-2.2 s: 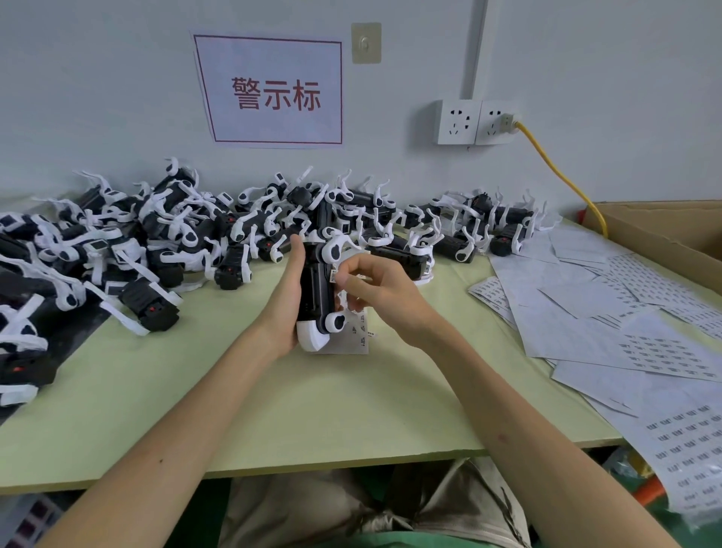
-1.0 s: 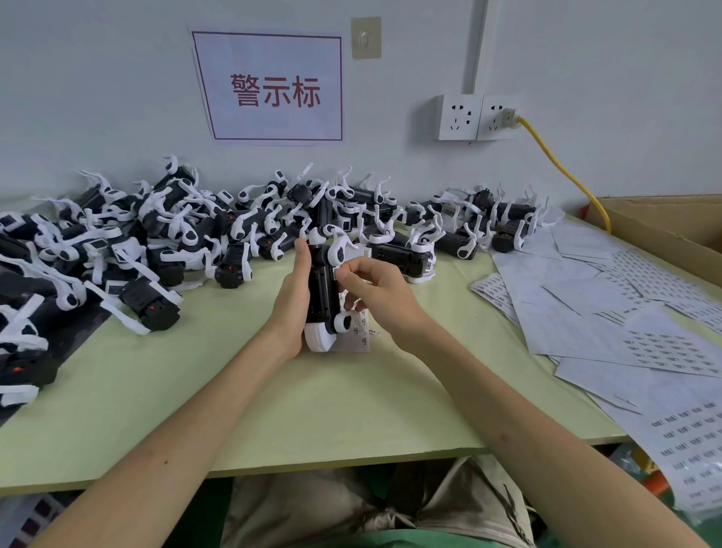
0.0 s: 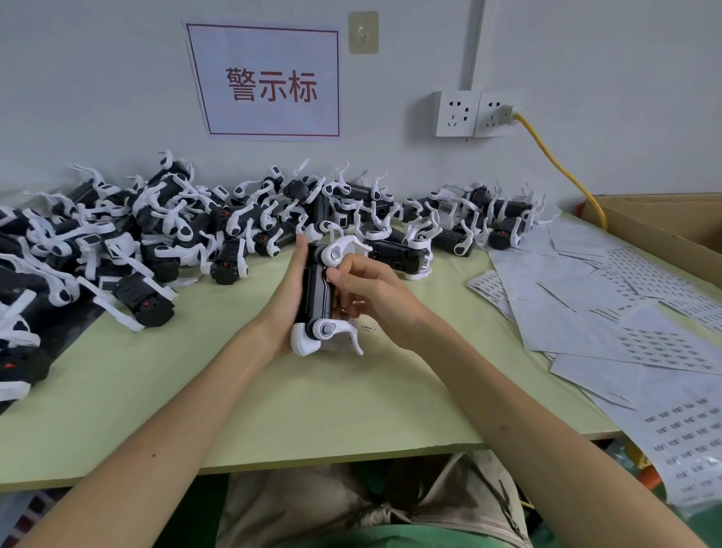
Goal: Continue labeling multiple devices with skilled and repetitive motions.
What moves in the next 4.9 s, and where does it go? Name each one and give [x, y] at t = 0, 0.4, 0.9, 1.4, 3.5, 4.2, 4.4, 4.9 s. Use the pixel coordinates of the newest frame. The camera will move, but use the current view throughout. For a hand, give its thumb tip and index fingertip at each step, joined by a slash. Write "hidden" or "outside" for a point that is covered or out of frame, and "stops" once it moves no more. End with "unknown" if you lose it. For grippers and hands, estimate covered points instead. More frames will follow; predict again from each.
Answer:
black and white robot dog toy: [317, 294] [317, 293] [317, 300] [317, 295] [322, 269] [638, 152] outside hidden
tiny white warning sticker: [327, 273] [328, 272] [329, 278] [327, 276] [342, 257] hidden hidden hidden
left hand: [302, 230]/[360, 264] [303, 229]/[359, 269] [314, 232]/[359, 275] [308, 232]/[361, 275] [338, 263]/[363, 290] [264, 259]/[291, 264] [273, 258]/[301, 265] [290, 260]/[313, 275]
right hand: [326, 276]/[346, 290] [328, 272]/[344, 288] [323, 291]/[344, 295] [331, 275]/[342, 289] [365, 242]/[349, 257] [621, 196]/[586, 186] [616, 220]/[592, 204] [418, 229]/[419, 213]

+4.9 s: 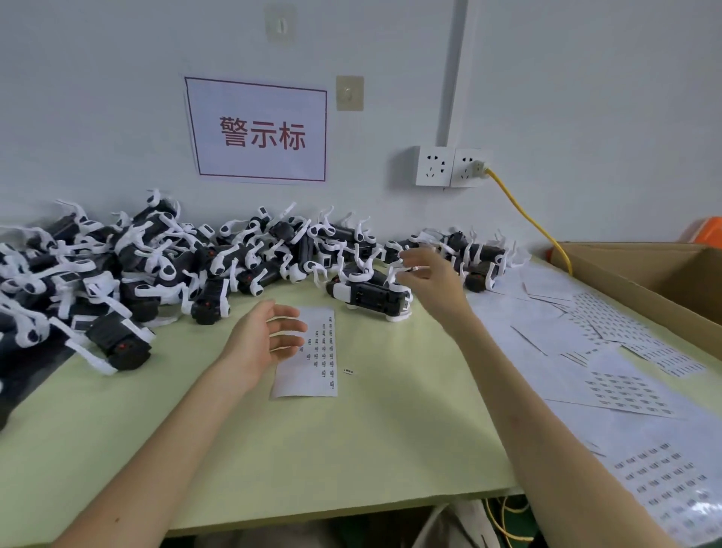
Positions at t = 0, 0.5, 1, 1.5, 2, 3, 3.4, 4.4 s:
black and white robot dog toy: [370, 296] [378, 289] [338, 295] [347, 312] [360, 298] [265, 299] [255, 300] [304, 328]
small white label sheet: [308, 353] [308, 353] [308, 353] [308, 353] [308, 353] [318, 362] [331, 317] [350, 333]
left hand: [273, 302]/[296, 318] [299, 313]/[316, 331] [321, 299]/[329, 310] [328, 311]/[337, 308] [291, 298]/[290, 294] [283, 288]/[296, 288] [282, 291]/[280, 294] [333, 335]/[347, 309]
right hand: [399, 275]/[399, 258] [395, 307]/[395, 278] [371, 289]/[364, 286] [346, 302]/[341, 304] [367, 289]/[357, 297] [327, 359]/[329, 323] [356, 316]/[357, 288] [340, 315]/[345, 302]

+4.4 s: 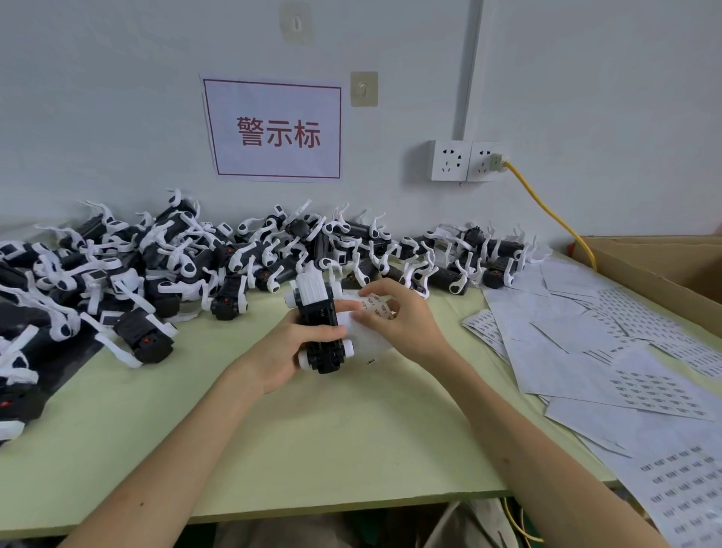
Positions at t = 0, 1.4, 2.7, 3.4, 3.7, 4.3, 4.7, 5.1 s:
black and white robot dog toy: [319, 322] [330, 338] [314, 319] [316, 321] [312, 318] [323, 322] [311, 298] [315, 294]
small white label sheet: [364, 328] [379, 351] [372, 355] stops
tiny white warning sticker: hidden hidden [364, 299] [366, 302] [364, 296] [376, 287] hidden hidden
left hand: [348, 330]/[362, 305] [356, 356]/[356, 346] [344, 319]/[336, 313] [344, 323]/[338, 318] [341, 318]/[334, 313] [345, 315]/[352, 318] [315, 287]/[334, 299] [324, 326]/[345, 295]
right hand: [355, 311]/[360, 298] [371, 315]/[366, 321] [375, 303]/[366, 284] [366, 309]/[362, 289] [361, 303]/[363, 295] [377, 290]/[377, 295] [334, 326]/[361, 269] [325, 336]/[350, 272]

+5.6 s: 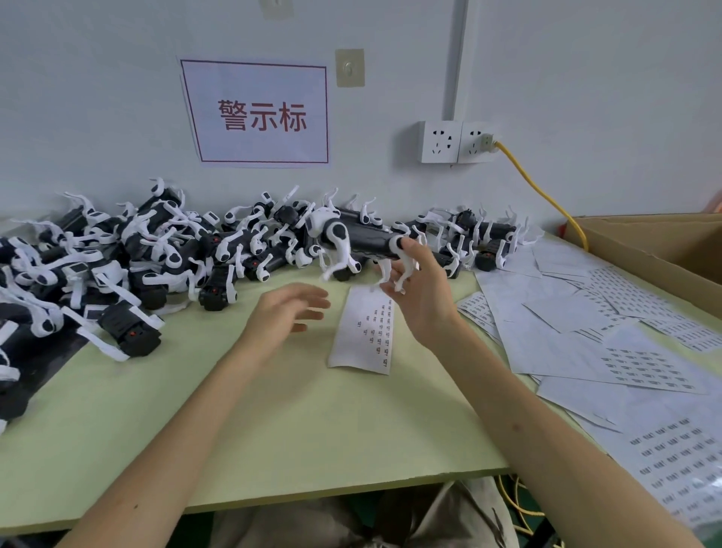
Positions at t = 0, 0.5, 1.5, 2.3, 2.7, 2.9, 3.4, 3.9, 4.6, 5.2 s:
black and white robot dog toy: [363, 238] [353, 306] [330, 300] [336, 305] [336, 307] [337, 307] [335, 309] [333, 312] [331, 311] [326, 312]
tiny white warning sticker: hidden hidden [351, 280] [348, 286] [348, 287] [349, 288] [345, 289] hidden hidden [340, 295]
left hand: [305, 305]/[328, 298] [348, 301]/[359, 303] [332, 289]/[344, 291] [340, 301]/[342, 292] [342, 303]/[341, 290] [343, 305]/[342, 291] [343, 305]/[345, 294] [334, 304]/[353, 306] [334, 297]/[352, 310] [342, 296]/[352, 315]
right hand: [394, 246]/[389, 245] [362, 261]/[360, 259] [354, 282]/[353, 289] [351, 283]/[352, 292] [352, 283]/[355, 292] [352, 285]/[356, 293] [347, 286]/[365, 304] [340, 290]/[350, 321] [341, 286]/[345, 323] [342, 301]/[347, 323]

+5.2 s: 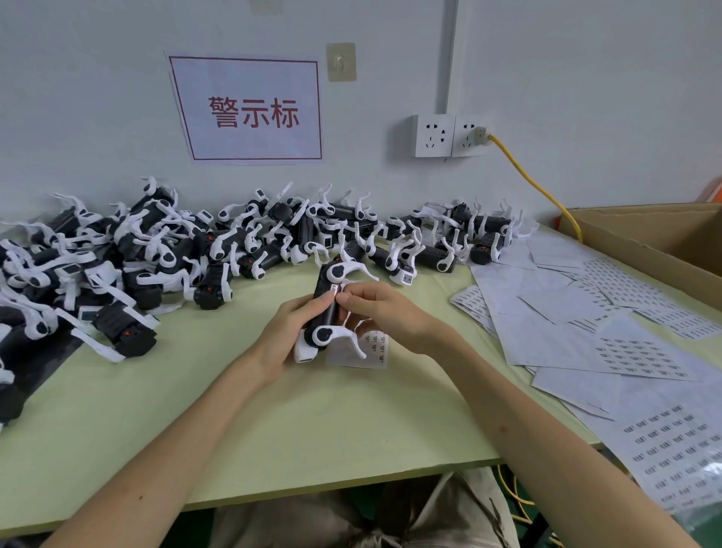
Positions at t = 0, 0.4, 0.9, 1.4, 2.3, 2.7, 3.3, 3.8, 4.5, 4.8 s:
black and white robot dog toy: [322, 308] [318, 316] [326, 313] [318, 300] [324, 295] [573, 140] hidden hidden hidden hidden
black and white robot dog toy: [390, 263] [390, 263] [390, 263] [390, 263] [390, 263] [390, 263] [390, 263] [390, 259] [397, 244] [387, 252]
small white label sheet: [364, 348] [364, 348] [364, 348] [364, 348] [364, 348] [364, 348] [364, 348] [364, 348] [364, 348] [355, 331]
tiny white warning sticker: [335, 290] [333, 292] [328, 285] [324, 279] [343, 286] hidden hidden hidden hidden hidden
left hand: [337, 292]/[347, 310] [334, 291]/[344, 317] [334, 308]/[346, 314] [331, 296]/[344, 295] [273, 260]/[300, 293] [271, 270]/[301, 285] [291, 277]/[314, 295] [294, 282]/[317, 300] [331, 308]/[344, 309] [338, 312]/[350, 322]
right hand: [337, 297]/[342, 318] [332, 304]/[342, 324] [330, 288]/[342, 325] [368, 264]/[362, 287] [349, 277]/[338, 295] [534, 220]/[492, 216] [391, 296]/[386, 266] [385, 294]/[375, 269] [411, 244]/[414, 213] [387, 239]/[409, 210]

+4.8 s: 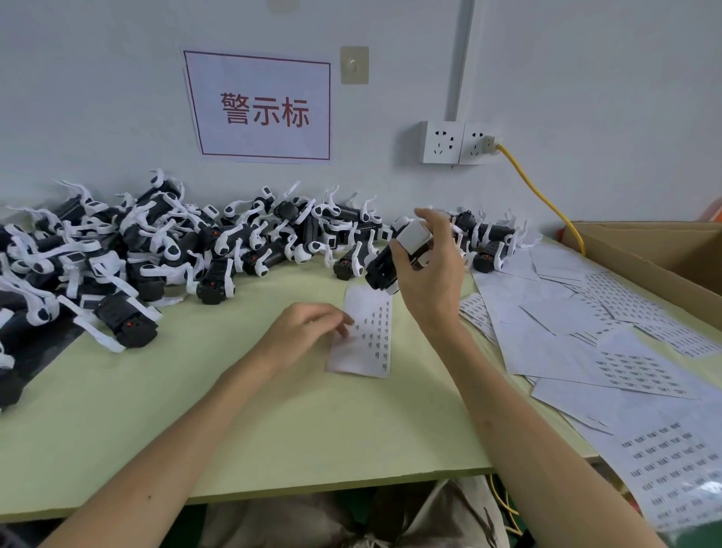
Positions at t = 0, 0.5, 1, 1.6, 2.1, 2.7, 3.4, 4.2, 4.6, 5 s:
black and white robot dog toy: [398, 255] [352, 313] [327, 308] [322, 266] [328, 261] [286, 250] [313, 241] [331, 215] [324, 228] [320, 233]
small white label sheet: [363, 332] [351, 361] [351, 361] [351, 361] [351, 361] [351, 361] [348, 282] [353, 247] [346, 249] [338, 259]
left hand: [341, 313]/[352, 323] [342, 291]/[373, 315] [326, 287]/[349, 290] [302, 270]/[328, 259] [306, 277]/[316, 260] [300, 272]/[300, 267] [316, 266]/[308, 281] [341, 280]/[358, 289] [334, 279]/[352, 289] [333, 270]/[350, 282]
right hand: [393, 242]/[416, 214] [352, 261]/[348, 264] [323, 292]/[310, 269] [306, 313]/[323, 260] [334, 309]/[337, 245] [367, 289]/[382, 250] [366, 300]/[378, 254] [374, 280]/[364, 271] [359, 276]/[357, 272] [352, 288]/[355, 275]

